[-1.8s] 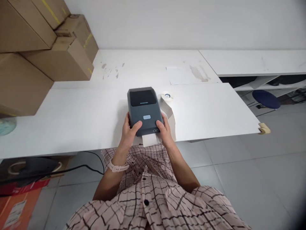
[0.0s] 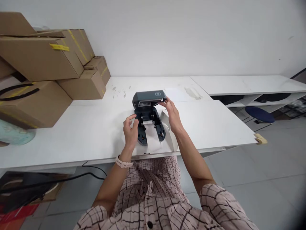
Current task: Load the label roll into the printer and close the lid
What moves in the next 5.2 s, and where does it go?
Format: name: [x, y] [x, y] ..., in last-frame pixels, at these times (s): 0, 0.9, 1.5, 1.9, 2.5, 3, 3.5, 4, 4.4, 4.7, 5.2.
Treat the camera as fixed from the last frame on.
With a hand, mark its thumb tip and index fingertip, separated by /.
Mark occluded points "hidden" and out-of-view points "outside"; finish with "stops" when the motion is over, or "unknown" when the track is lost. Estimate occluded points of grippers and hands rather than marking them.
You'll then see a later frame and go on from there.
dark label printer with hinged lid: [149, 116] [147, 108] [147, 110] [146, 110] [147, 105] [146, 105] [146, 107] stops
small narrow white label roll: [149, 125] [150, 124] [178, 119] [176, 121] stops
large wide white label roll: [165, 117] [165, 117] [165, 117] [169, 111] [148, 114] [146, 119] [146, 120] [146, 120] [147, 119] stops
left hand: [137, 118]/[137, 115] [138, 124]/[135, 111] [139, 123]/[136, 112] [140, 122]/[135, 111] [138, 124]/[135, 111] [138, 124]/[135, 110] [138, 124]/[135, 112] [138, 124]/[136, 113] [139, 123]/[136, 114] [139, 118]/[134, 112] [125, 73]/[135, 76]
right hand: [167, 102]/[164, 94] [149, 125]/[141, 122] [178, 121]/[178, 118] [171, 117]/[165, 108] [154, 121]/[146, 111] [147, 125]/[144, 116] [146, 140]/[142, 130] [143, 145]/[142, 131] [141, 144]/[143, 130] [147, 146]/[144, 137] [165, 68]/[153, 71]

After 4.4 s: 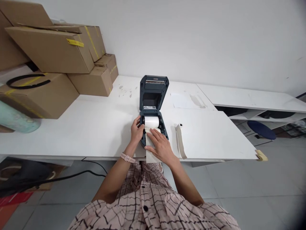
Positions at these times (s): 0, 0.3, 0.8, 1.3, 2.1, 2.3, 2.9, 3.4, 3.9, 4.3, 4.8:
dark label printer with hinged lid: [153, 111] [153, 110] [154, 113] [154, 125] [154, 125] [154, 126] [154, 125] [155, 126] [154, 113] [153, 111] [153, 110]
large wide white label roll: [152, 123] [152, 121] [154, 122] [154, 122] [159, 153] [159, 154] [157, 153] [157, 153] [157, 153] [157, 153] [151, 121]
left hand: [143, 125]/[141, 116] [144, 120]/[139, 114] [138, 77]/[146, 79] [150, 132]/[138, 122] [153, 153]/[150, 159] [155, 151]/[150, 159] [147, 139]/[139, 128] [141, 137]/[139, 125] [144, 123]/[138, 117] [144, 125]/[141, 119] [142, 125]/[144, 124]
right hand: [144, 147]/[146, 133] [150, 150]/[148, 140] [177, 75]/[163, 76] [163, 130]/[168, 121] [163, 132]/[166, 123] [163, 132]/[166, 123] [157, 126]/[164, 112] [170, 133]/[168, 123] [166, 88]/[172, 81] [159, 88]/[170, 75] [148, 126]/[146, 116]

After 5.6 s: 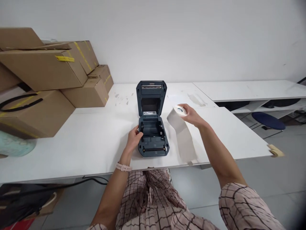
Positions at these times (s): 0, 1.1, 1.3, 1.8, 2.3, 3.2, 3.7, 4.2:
dark label printer with hinged lid: [152, 119] [152, 117] [153, 118] [153, 118] [152, 116] [153, 117] [152, 118] [154, 135]
large wide white label roll: [177, 116] [171, 120] stops
left hand: [142, 134]/[143, 125] [143, 132]/[139, 125] [143, 132]/[138, 126] [146, 132]/[142, 124] [146, 133]/[142, 122] [147, 131]/[143, 122] [140, 140]/[143, 134] [133, 142]/[139, 138]
right hand: [177, 117]/[177, 107] [154, 132]/[147, 127] [153, 134]/[147, 130] [152, 174]/[148, 147] [157, 155]/[150, 149] [155, 165]/[150, 150] [175, 81]/[166, 80] [165, 133]/[165, 119]

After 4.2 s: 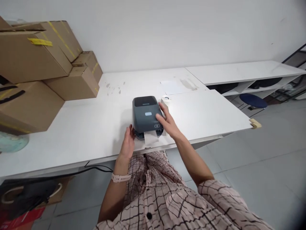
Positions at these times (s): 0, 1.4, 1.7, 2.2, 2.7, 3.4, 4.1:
dark label printer with hinged lid: [147, 116] [146, 117] [146, 116] [147, 111] [145, 102] stops
small narrow white label roll: [151, 137] [151, 142] [151, 141] [146, 118] [146, 118] [146, 119] [175, 110]
left hand: [128, 126]/[134, 123] [150, 140]/[145, 150] [144, 140]/[144, 149] [130, 118]/[127, 113] [140, 116]/[134, 109] [136, 119]/[132, 107] [137, 118]/[132, 108]
right hand: [157, 113]/[157, 101] [148, 119]/[158, 104] [150, 119]/[158, 104] [163, 105]/[163, 93] [151, 84]/[153, 74] [145, 121]/[138, 119] [181, 110]/[179, 100]

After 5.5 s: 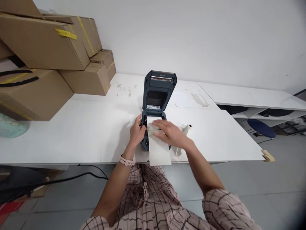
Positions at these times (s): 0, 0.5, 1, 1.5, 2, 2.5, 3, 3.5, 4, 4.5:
dark label printer with hinged lid: [157, 111] [157, 110] [157, 109] [157, 110] [156, 110] [160, 120] [156, 127] [157, 127] [156, 128] [157, 126]
large wide white label roll: [154, 123] [155, 122] [155, 122] [155, 122] [155, 124] [155, 124] [155, 124] [155, 124] [159, 159] [155, 123]
left hand: [144, 126]/[142, 115] [145, 125]/[143, 115] [146, 124]/[143, 115] [146, 124]/[143, 117] [150, 142]/[141, 129] [137, 135]/[135, 127] [148, 135]/[143, 124] [144, 146]/[140, 141] [157, 155]/[154, 162] [144, 142]/[140, 131]
right hand: [153, 134]/[149, 124] [153, 151]/[151, 138] [151, 154]/[151, 139] [150, 156]/[150, 139] [183, 95]/[180, 85] [183, 107]/[170, 100] [167, 134]/[168, 126] [167, 135]/[168, 125] [167, 135]/[170, 125] [157, 140]/[158, 131]

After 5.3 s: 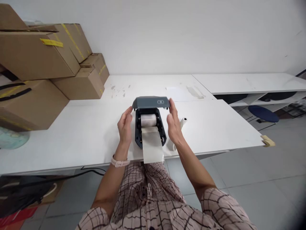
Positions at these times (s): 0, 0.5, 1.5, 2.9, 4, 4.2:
dark label printer with hinged lid: [150, 118] [148, 109] stops
small narrow white label roll: [184, 121] [184, 121] [184, 121] [146, 123] [148, 125] [148, 125]
large wide white label roll: [149, 120] [149, 120] [169, 105] [168, 112] stops
left hand: [131, 117]/[131, 109] [141, 124]/[138, 115] [140, 125]/[136, 113] [140, 125]/[137, 113] [142, 124]/[137, 117] [143, 123]/[138, 117]
right hand: [168, 115]/[170, 99] [150, 91]/[155, 73] [168, 109]/[168, 98] [147, 127]/[142, 122] [155, 141]/[149, 138] [155, 141]/[149, 138]

